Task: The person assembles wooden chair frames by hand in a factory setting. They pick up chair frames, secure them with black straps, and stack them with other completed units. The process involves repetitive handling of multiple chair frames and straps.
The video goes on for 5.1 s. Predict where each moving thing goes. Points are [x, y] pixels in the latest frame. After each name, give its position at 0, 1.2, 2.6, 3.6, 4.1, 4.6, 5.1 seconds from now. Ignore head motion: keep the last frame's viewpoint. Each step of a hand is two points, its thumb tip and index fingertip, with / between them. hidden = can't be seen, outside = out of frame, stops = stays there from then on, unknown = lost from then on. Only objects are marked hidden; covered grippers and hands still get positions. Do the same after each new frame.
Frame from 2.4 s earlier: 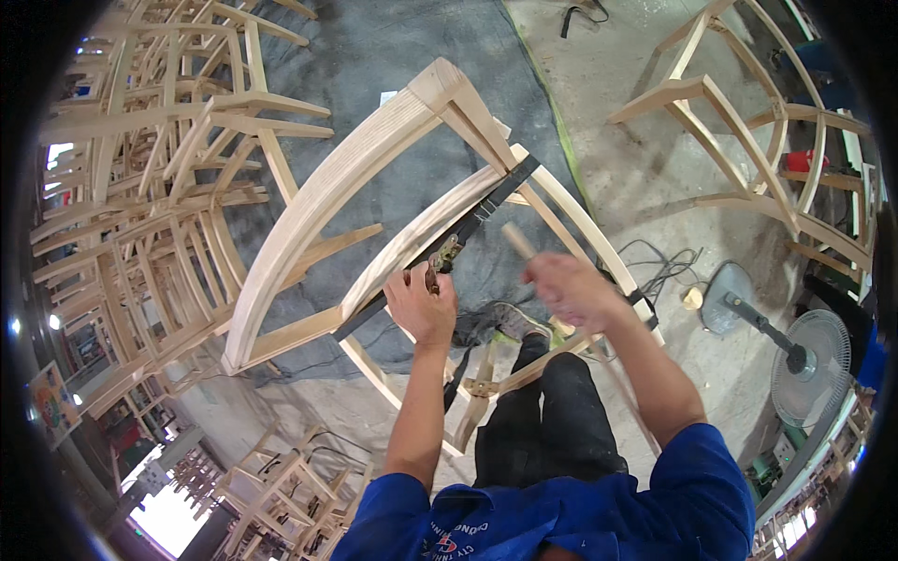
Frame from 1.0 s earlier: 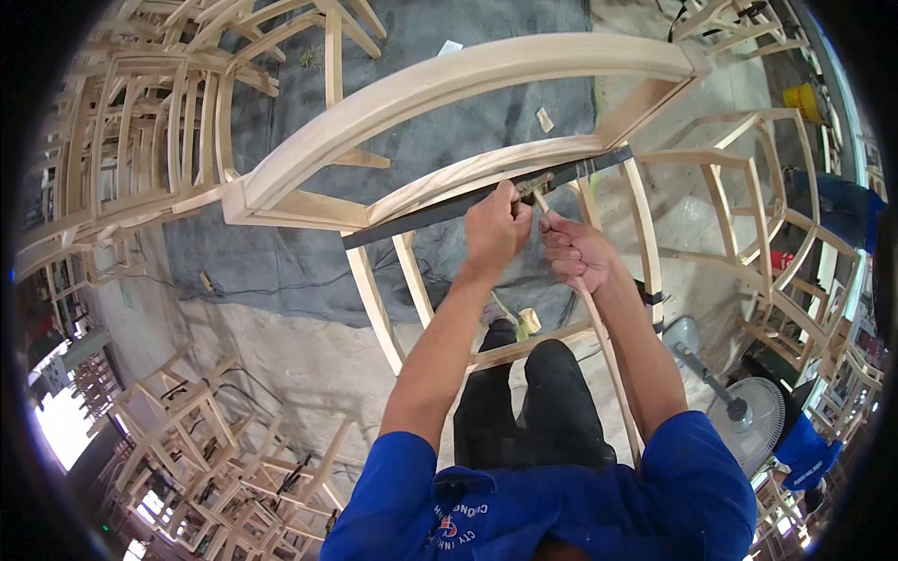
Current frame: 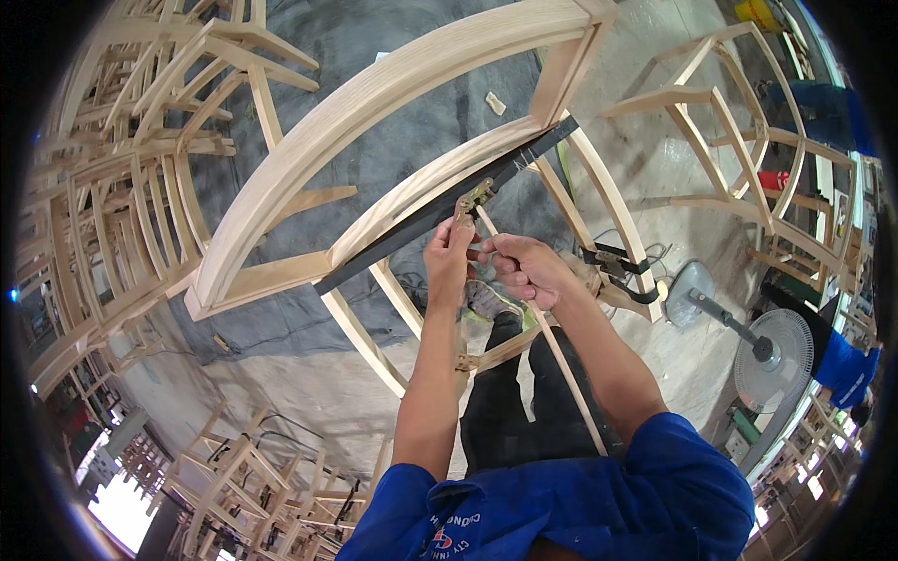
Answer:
wooden armchair frame: [435, 210] [435, 210] [435, 210] [435, 210] [435, 210] [448, 222] [461, 223]
thin wooden stick: [544, 330] [615, 312] hidden hidden hidden hidden hidden
black ratchet strap: [456, 208] [476, 214] [597, 330] [528, 486] [686, 430] [708, 30] hidden
left hand: [469, 220]/[471, 222] [538, 204]/[540, 210] [675, 428]/[669, 412] [282, 531]/[285, 509] [680, 421]/[645, 386] [483, 397]/[472, 393] [524, 376]/[516, 378]
right hand: [498, 241]/[488, 251] [571, 209]/[568, 223] [675, 359]/[653, 364] [730, 336]/[713, 341] [704, 427]/[658, 424] unknown

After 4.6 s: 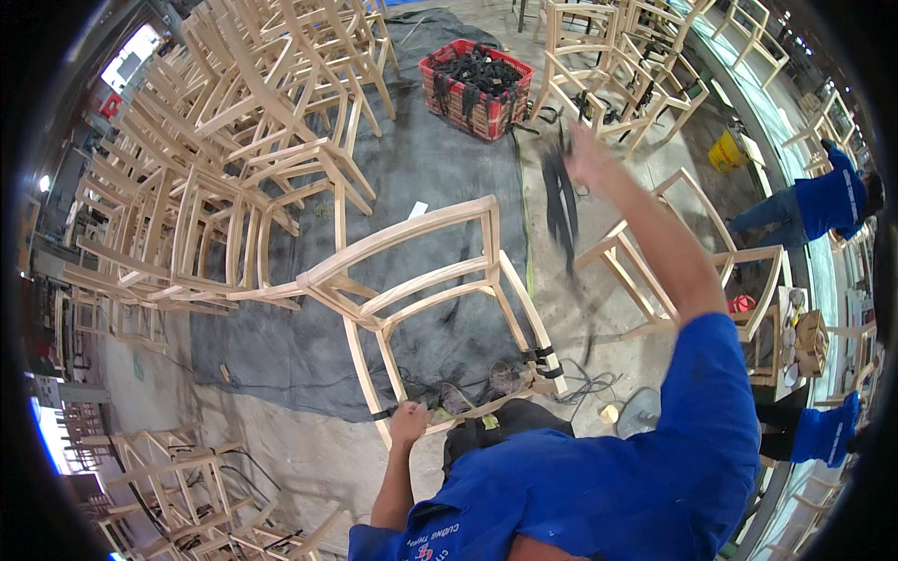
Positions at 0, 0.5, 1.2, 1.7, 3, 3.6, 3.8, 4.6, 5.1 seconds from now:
left hand: [425, 402]/[420, 404] [459, 413]/[456, 419] [535, 342]/[532, 345] [509, 345]/[514, 352] [521, 381]/[517, 375] [565, 383]/[558, 389] [541, 355]/[544, 350] [540, 375]/[543, 374] [461, 362]/[463, 366]
right hand: [560, 153]/[567, 122] [545, 300]/[548, 296] [562, 347]/[556, 353] [563, 348]/[557, 357] [523, 378]/[531, 372] [577, 381]/[567, 377] [569, 378]/[559, 373] [562, 372]/[548, 364] [584, 383]/[580, 376]

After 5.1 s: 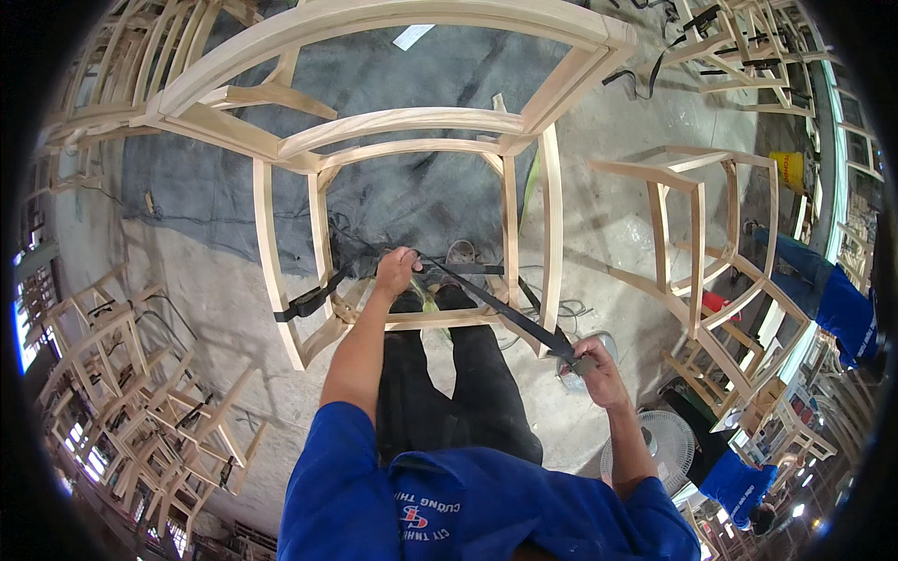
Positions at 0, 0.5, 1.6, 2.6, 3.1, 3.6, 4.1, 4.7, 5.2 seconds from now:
wooden armchair frame: [407, 168] [407, 168] [407, 168] [396, 173] [405, 179] [396, 191] [399, 173] [388, 189] [388, 189]
black ratchet strap: [512, 314] [640, 401] [551, 372] hidden hidden hidden hidden hidden hidden
black ratchet strap: [310, 300] [310, 300] [310, 300] [310, 300] [310, 300] [313, 307] [287, 335] [303, 307] [300, 309]
left hand: [415, 250]/[417, 255] [506, 281]/[512, 259] [557, 349]/[537, 332] [353, 355]/[348, 343] [310, 347]/[306, 341] [280, 313]/[289, 306] [287, 311]/[295, 303] [278, 319]/[288, 311] [280, 319]/[291, 315]
right hand: [576, 363]/[576, 353] [688, 403]/[688, 375] [549, 354]/[536, 351] unknown

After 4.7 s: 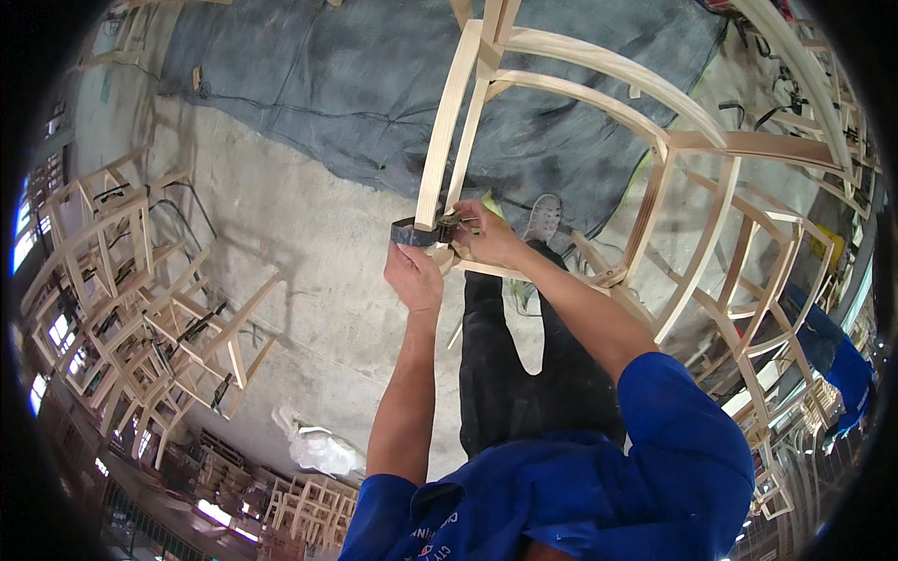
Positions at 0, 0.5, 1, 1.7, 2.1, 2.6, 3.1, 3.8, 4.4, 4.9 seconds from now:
black ratchet strap: [432, 230] [431, 232] [442, 233] [439, 238] [439, 242] [440, 246] [485, 242] [422, 254] [382, 257] [709, 420]
left hand: [403, 238]/[412, 231] [406, 239]/[413, 237] [476, 253]/[446, 240] [474, 231]/[456, 245] [460, 244]/[454, 252] [474, 235]/[472, 249] [523, 243]/[514, 242] [304, 262]/[294, 274] [226, 290]/[224, 303] [612, 418]/[641, 382]
right hand: [452, 229]/[456, 210] [449, 235]/[467, 233] [462, 229]/[458, 217] [453, 233]/[443, 221] [456, 241]/[445, 226] [470, 233]/[458, 225] [508, 239]/[495, 231] [514, 240]/[501, 226] [539, 307]/[530, 297] outside

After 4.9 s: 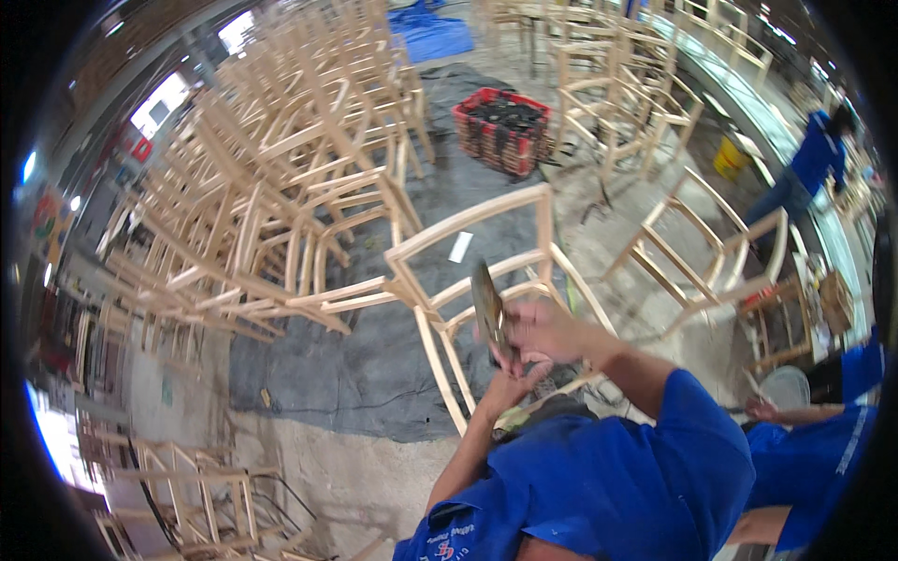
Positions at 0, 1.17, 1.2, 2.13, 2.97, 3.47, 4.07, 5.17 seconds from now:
wooden armchair frame: [491, 302] [491, 302] [491, 302] [493, 308] [484, 313] [543, 377] [560, 423] [537, 352]
black ratchet strap: [491, 316] [609, 317] [610, 315] [571, 97] hidden hidden hidden hidden
left hand: [540, 376]/[536, 355] [604, 307]/[602, 300] [604, 306]/[601, 299] [500, 413]/[501, 419] [508, 473]/[507, 477] [438, 508]/[435, 513] [492, 427]/[483, 441] [465, 415]/[452, 417]
right hand: [502, 332]/[480, 332] [592, 329]/[584, 326] [595, 327]/[587, 326] [590, 88]/[586, 85] [486, 237]/[493, 222] [569, 354]/[572, 329] [621, 370]/[623, 352] [607, 298]/[614, 283]

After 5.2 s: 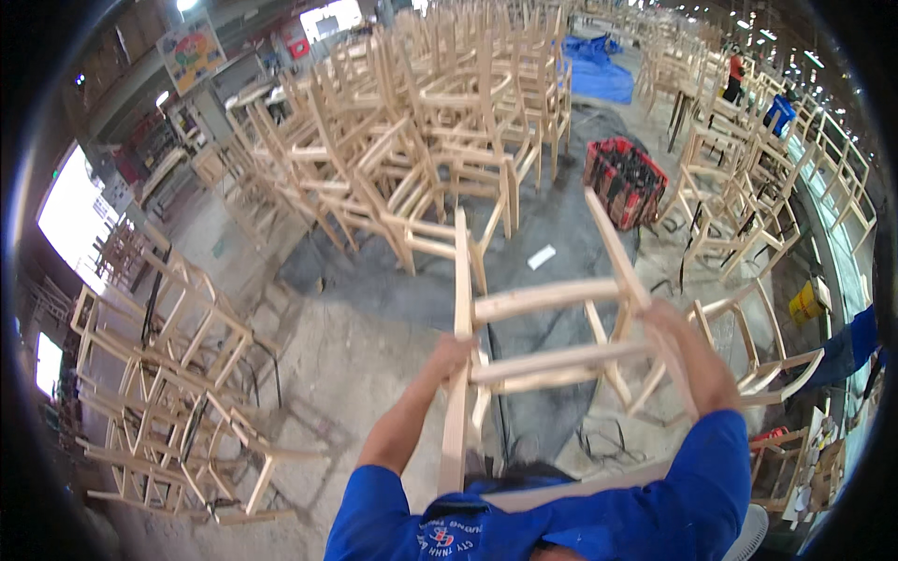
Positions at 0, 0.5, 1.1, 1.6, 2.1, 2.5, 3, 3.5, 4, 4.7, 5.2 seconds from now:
wooden armchair frame: [554, 358] [513, 393] [419, 416] [374, 347] [486, 212] [489, 154] [451, 140] [432, 135] [437, 126] [435, 133] [428, 153]
left hand: [476, 347]/[464, 349] [427, 388]/[423, 392] [326, 437]/[324, 441] [156, 351]/[197, 331] [365, 251]/[371, 242] [404, 206]/[416, 201] [398, 189]/[411, 182] [411, 177]/[415, 179] [407, 160]/[413, 159] [403, 163]/[410, 162] [401, 179]/[407, 182]
right hand: [629, 320]/[641, 315] [579, 328]/[583, 323] [474, 324]/[476, 320] [467, 144]/[470, 138] [614, 121]/[596, 119] [614, 98]/[601, 92] [539, 68]/[529, 66] [495, 80]/[487, 82] [483, 93]/[475, 96] [476, 109]/[469, 112] [470, 127]/[463, 131]

